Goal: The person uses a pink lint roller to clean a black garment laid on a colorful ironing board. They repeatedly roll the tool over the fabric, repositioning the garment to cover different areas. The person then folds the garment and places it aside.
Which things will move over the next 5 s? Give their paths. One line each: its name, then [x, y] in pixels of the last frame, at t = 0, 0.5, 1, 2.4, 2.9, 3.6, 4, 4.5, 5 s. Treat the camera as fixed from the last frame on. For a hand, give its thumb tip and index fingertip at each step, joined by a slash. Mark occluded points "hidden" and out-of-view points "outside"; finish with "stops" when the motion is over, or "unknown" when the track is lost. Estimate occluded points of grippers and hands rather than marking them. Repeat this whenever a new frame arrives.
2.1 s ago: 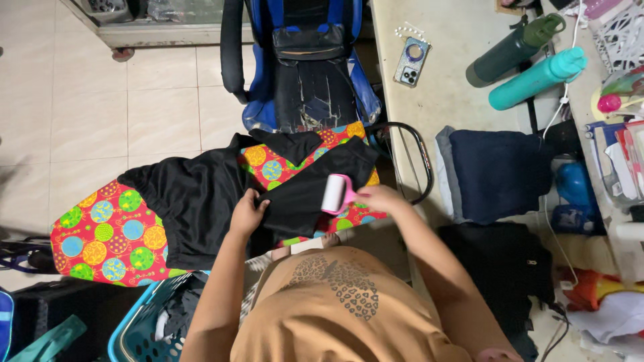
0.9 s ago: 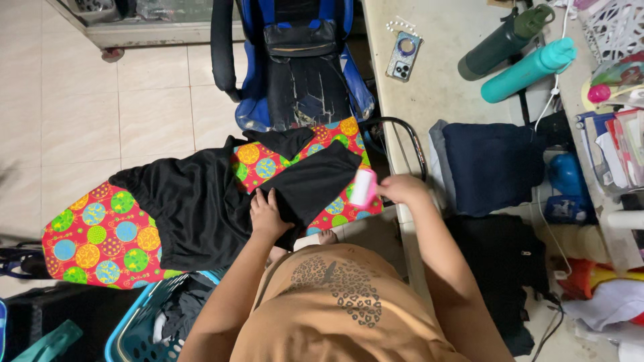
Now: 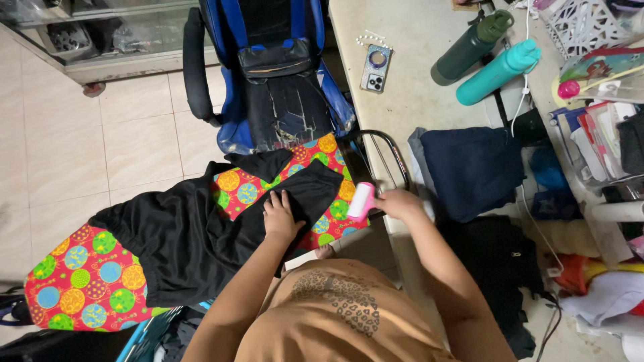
pink lint roller: [365, 202] [321, 176] [370, 190] [386, 196] stops
black pants: [206, 231] [208, 237] [210, 241] [218, 241] [213, 238] [190, 239] [239, 310] outside [235, 361]
left hand: [305, 225]/[282, 189] [305, 232]/[284, 187] [305, 232]/[283, 186] [165, 272]/[135, 278] [152, 292]/[146, 288] [126, 279]/[106, 269] [181, 331]/[184, 303] outside/[222, 338] outside/[198, 347]
right hand: [367, 200]/[379, 206] [332, 182]/[336, 186] [377, 207]/[378, 207] [252, 225]/[249, 216] [234, 197]/[236, 187] [217, 226]/[214, 217] [284, 328]/[274, 311] outside/[329, 311] [324, 280]/[313, 269]

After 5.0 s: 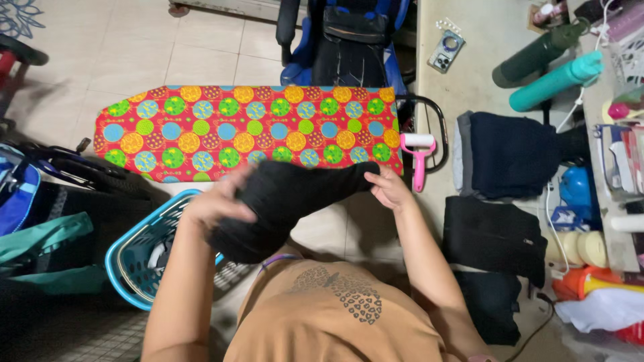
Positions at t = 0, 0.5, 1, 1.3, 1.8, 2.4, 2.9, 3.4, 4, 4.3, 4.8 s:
black pants: [282, 199] [301, 170] [300, 145] [316, 130] [324, 96] outside [315, 118] [313, 127] [312, 113] [321, 46] [315, 127]
left hand: [254, 210]/[267, 163] [265, 172]/[279, 169] [265, 125]/[272, 126] [277, 121]/[292, 122] [287, 64]/[314, 64] outside [287, 157]/[290, 154] [279, 170]/[273, 168] [299, 86]/[307, 98] [300, 39]/[308, 43] [294, 140]/[285, 143]
right hand: [366, 173]/[358, 165] [334, 180]/[323, 171] [345, 123]/[338, 116] [347, 110]/[334, 98] [361, 95]/[356, 84] outside [345, 157]/[345, 138] [350, 170]/[355, 164] [331, 101]/[330, 95] [338, 65]/[343, 48] [325, 170]/[330, 158]

